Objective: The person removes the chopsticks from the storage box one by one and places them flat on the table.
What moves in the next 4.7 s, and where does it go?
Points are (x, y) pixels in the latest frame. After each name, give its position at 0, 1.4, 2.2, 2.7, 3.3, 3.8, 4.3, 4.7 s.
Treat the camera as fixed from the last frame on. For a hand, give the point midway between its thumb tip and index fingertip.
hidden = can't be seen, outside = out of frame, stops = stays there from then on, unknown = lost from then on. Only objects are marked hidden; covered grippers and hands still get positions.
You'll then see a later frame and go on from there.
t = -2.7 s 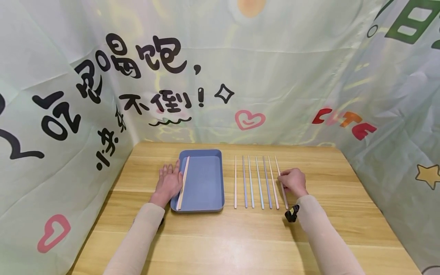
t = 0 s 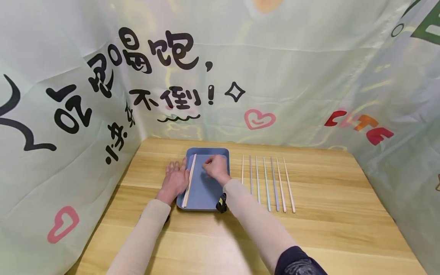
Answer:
pale orange chopstick: (190, 182) (190, 182) (193, 181) (195, 181) (201, 180) (211, 176) (226, 173) (239, 172)
right hand: (207, 166) (197, 172) (200, 175) (200, 175) (202, 174) (212, 169) (227, 166) (241, 167)

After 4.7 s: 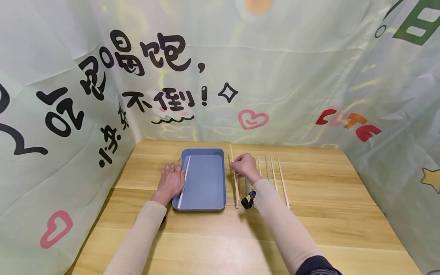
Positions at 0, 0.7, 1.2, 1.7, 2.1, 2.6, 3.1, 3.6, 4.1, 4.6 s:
pale orange chopstick: (234, 172) (261, 177) (279, 180) (288, 183) stops
right hand: (236, 166) (263, 172) (280, 175) (289, 177) (292, 178) (292, 177) (277, 166) (253, 160) (230, 163) (215, 166)

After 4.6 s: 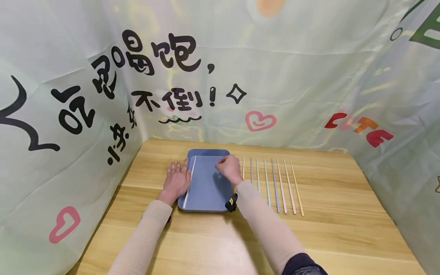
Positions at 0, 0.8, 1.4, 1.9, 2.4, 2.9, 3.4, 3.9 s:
pale pink chopstick: (190, 182) (190, 182) (190, 183) (190, 183) (192, 183) (201, 181) (205, 177) (219, 174)
right hand: (221, 167) (202, 173) (199, 173) (198, 172) (199, 172) (200, 173) (204, 169) (219, 163)

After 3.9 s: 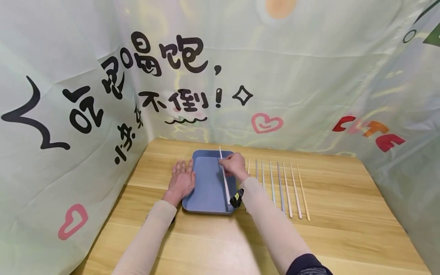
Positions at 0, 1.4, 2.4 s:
pale pink chopstick: (224, 176) (284, 184) (312, 192)
right hand: (224, 164) (288, 173) (315, 183)

